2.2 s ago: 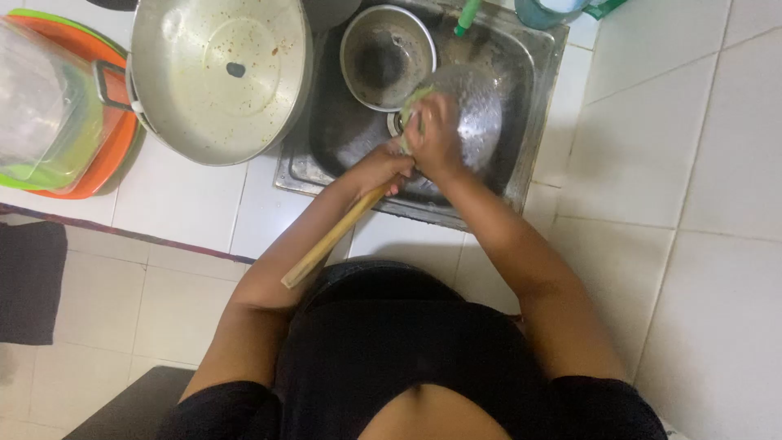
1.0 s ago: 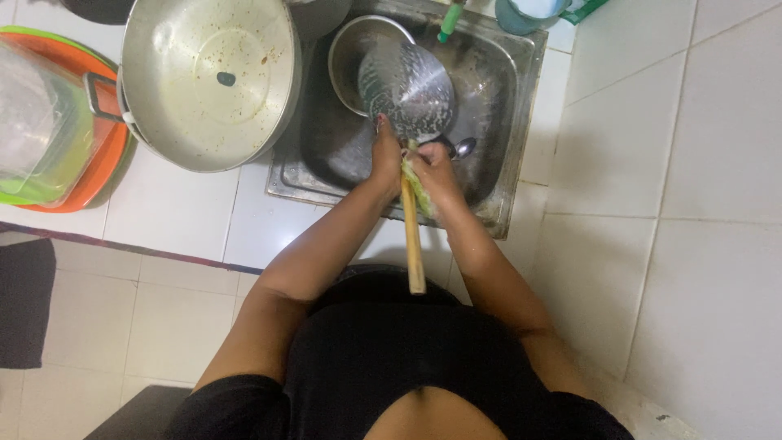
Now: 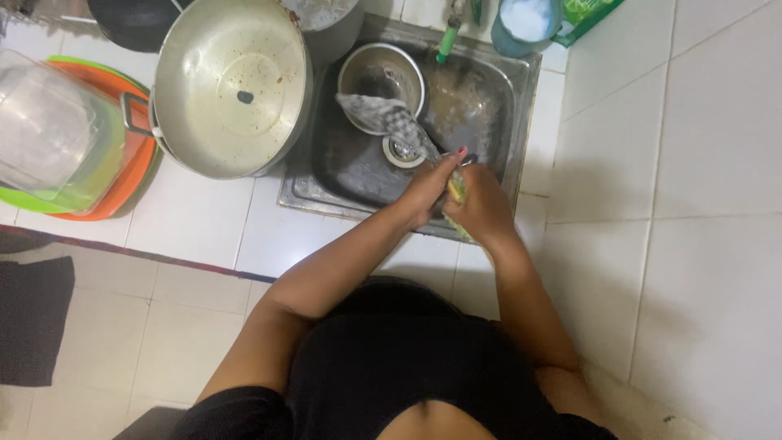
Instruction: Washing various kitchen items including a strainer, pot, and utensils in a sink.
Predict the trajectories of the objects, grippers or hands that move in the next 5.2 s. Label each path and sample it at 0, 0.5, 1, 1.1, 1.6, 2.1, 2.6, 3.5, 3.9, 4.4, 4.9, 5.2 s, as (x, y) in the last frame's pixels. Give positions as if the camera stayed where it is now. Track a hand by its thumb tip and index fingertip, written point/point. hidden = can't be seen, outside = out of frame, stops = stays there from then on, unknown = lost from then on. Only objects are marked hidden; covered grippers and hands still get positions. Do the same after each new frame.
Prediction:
metal skimmer strainer with wooden handle: (393, 122) (375, 92) (394, 81) (378, 81) (337, 71) (345, 68) (386, 89) (425, 113) (425, 112) (423, 121) (405, 127) (390, 130)
green scouring sponge: (456, 196) (442, 176) hidden hidden hidden (533, 31) (516, 32) stops
tap lever with blue cap: hidden hidden hidden hidden outside outside outside outside outside outside (452, 2) (452, 2)
left hand: (461, 151)/(470, 163) (432, 118)/(453, 112) (434, 140)/(456, 149) (423, 139)/(443, 152) (389, 139)/(419, 139) (388, 105)/(415, 123) (423, 123)/(446, 145) (430, 128)/(452, 162) (432, 125)/(450, 160) (434, 136)/(448, 168) (424, 141)/(437, 169) (416, 145)/(430, 170)
right hand: (446, 203)/(460, 180) (449, 162)/(450, 150) (430, 152)/(441, 147) (429, 151)/(442, 136) (440, 180)/(443, 172) outside (534, 2)/outside outside (434, 4)/outside (432, 3)/outside (436, 93)/(432, 93) (414, 70)/(418, 94)

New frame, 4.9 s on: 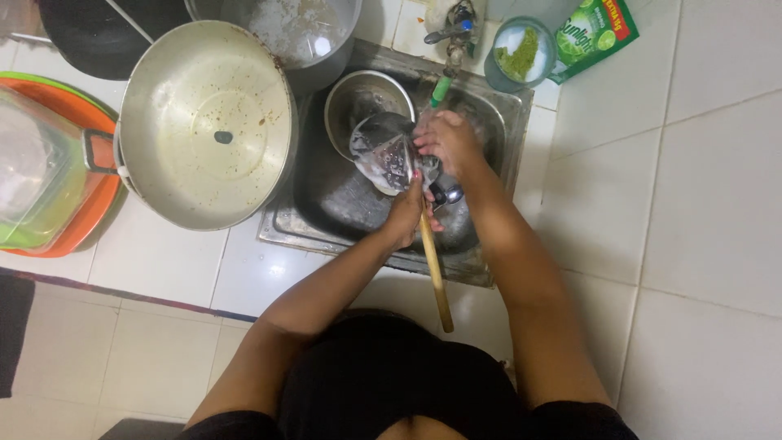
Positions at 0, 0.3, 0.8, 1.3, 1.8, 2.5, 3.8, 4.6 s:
metal skimmer strainer with wooden handle: (396, 155) (380, 158) (372, 155) (381, 149) (401, 140) (417, 151) (454, 150) (434, 151)
left hand: (417, 172)/(430, 200) (408, 176)/(422, 201) (400, 173)/(417, 195) (416, 176)/(430, 194) (435, 173)/(446, 184) (450, 177)/(454, 194) (460, 127)/(461, 117) (440, 119)/(437, 118)
right hand: (431, 120)/(426, 119) (408, 98)/(412, 123) (383, 88)/(387, 106) (375, 96)/(382, 107) (416, 106)/(407, 108) (447, 193)/(462, 181) (463, 202)/(468, 197) (456, 206)/(457, 203)

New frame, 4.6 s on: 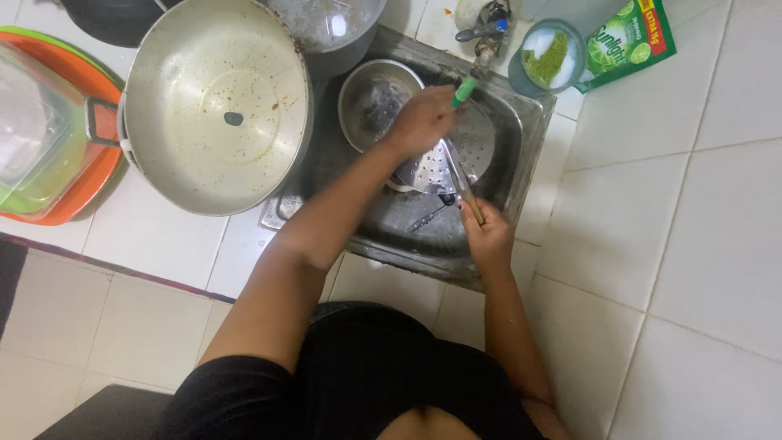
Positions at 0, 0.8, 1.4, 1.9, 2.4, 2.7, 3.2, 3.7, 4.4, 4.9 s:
metal skimmer strainer with wooden handle: (446, 149) (431, 119) (441, 116) (442, 128) (434, 145) (429, 135) (442, 129) (425, 131) (409, 162) (435, 173)
left hand: (455, 116)/(452, 115) (418, 108)/(392, 76) (429, 122)/(396, 85) (461, 141)/(467, 115) (460, 133)/(455, 111) (476, 169)/(479, 155) (402, 103)/(394, 91) (377, 122)/(385, 125) (378, 132)/(401, 134) (395, 145)/(411, 146)
right hand: (463, 206)/(463, 204) (442, 175)/(449, 171) (451, 179)/(454, 185) (451, 190)/(454, 189) (446, 196)/(451, 192) (449, 193)/(456, 193) (453, 193)/(461, 193) (441, 208)/(452, 193) (456, 224)/(453, 208) (464, 249)/(471, 224)

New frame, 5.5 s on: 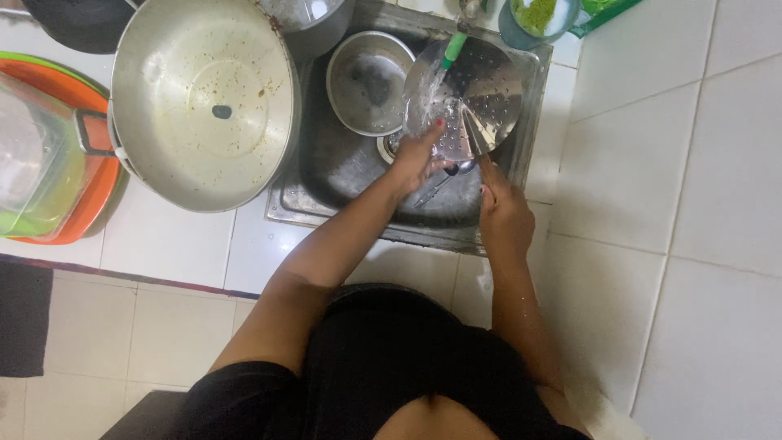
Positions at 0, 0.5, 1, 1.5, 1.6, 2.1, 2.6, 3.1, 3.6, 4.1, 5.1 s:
metal skimmer strainer with wooden handle: (466, 105) (443, 119) (466, 124) (435, 136) (422, 127) (426, 143) (425, 152) (458, 113) (437, 92) (384, 23) (366, 81)
left hand: (441, 119)/(440, 129) (409, 121)/(416, 122) (439, 98)/(424, 52) (458, 122)/(427, 68) (476, 159)/(463, 103) (454, 127)/(463, 87) (455, 98)/(439, 48) (427, 106)/(395, 82) (438, 133)/(441, 134) (413, 80)/(416, 81) (391, 93)/(400, 83)
right hand: (483, 190)/(490, 163) (472, 199)/(478, 176) (486, 206)/(486, 179) (463, 210)/(468, 188) (456, 206)/(462, 187) (457, 213)/(463, 194) (464, 220)/(467, 197) (487, 194)/(497, 173) (467, 182)/(473, 162) (423, 111)/(434, 111) (406, 92)/(396, 74)

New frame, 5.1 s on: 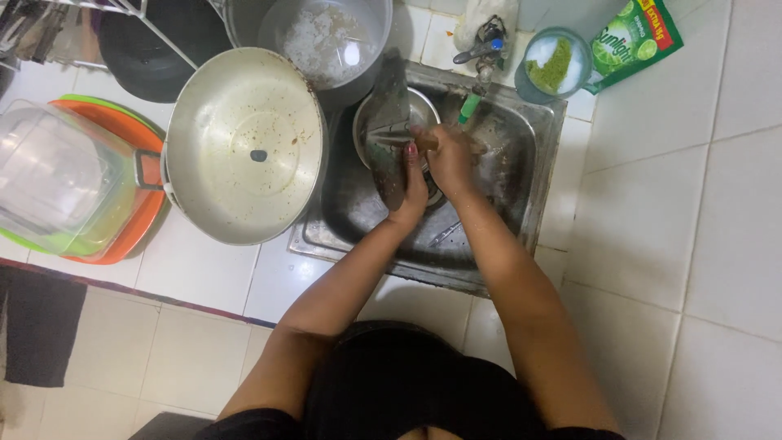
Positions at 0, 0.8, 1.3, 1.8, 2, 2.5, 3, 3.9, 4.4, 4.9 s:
metal skimmer strainer with wooden handle: (391, 137) (379, 206) (389, 234) (397, 244) (395, 252) (429, 256) (445, 217) (452, 243) (481, 219) (498, 170)
left hand: (414, 148)/(422, 139) (418, 179)/(422, 160) (418, 202)/(422, 183) (418, 190)/(422, 168) (425, 196)/(425, 176) (460, 176)/(459, 158) (454, 138)/(464, 142) (453, 159)/(467, 160) (455, 189)/(471, 187) (463, 197)/(457, 185)
right hand: (428, 147)/(419, 131) (430, 156)/(427, 154) (455, 143)/(459, 134) (444, 123)/(446, 117) (450, 143)/(464, 118) (470, 128)/(462, 135) (474, 136)/(472, 132) (493, 180)/(496, 166) (437, 185)/(446, 167) (441, 193)/(449, 174)

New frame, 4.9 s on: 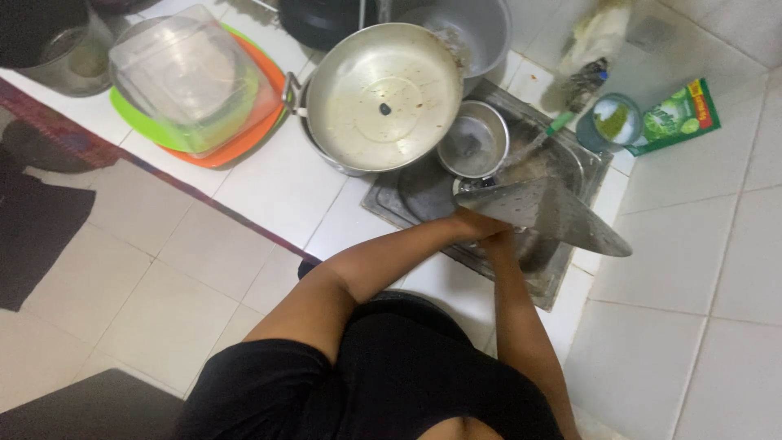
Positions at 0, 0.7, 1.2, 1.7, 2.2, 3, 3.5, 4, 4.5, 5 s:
metal skimmer strainer with wooden handle: (538, 214) (489, 62) (336, 22) (246, 31) (180, 59) (157, 46) outside outside outside outside
left hand: (507, 225)/(499, 217) (517, 184)/(515, 195) (476, 147)/(482, 148) (419, 123)/(431, 122) (365, 109)/(387, 111) (322, 105)/(350, 103) (314, 109)/(310, 87) (221, 107)/(224, 74) (167, 73)/(186, 65) outside
right hand: (480, 222)/(490, 209) (486, 212)/(489, 216) (470, 195)/(488, 205) (422, 166)/(444, 167) (384, 150)/(397, 134) (341, 153)/(362, 129) (305, 143)/(320, 123) (313, 147)/(328, 115) (319, 150)/(336, 127) (322, 154)/(339, 133)

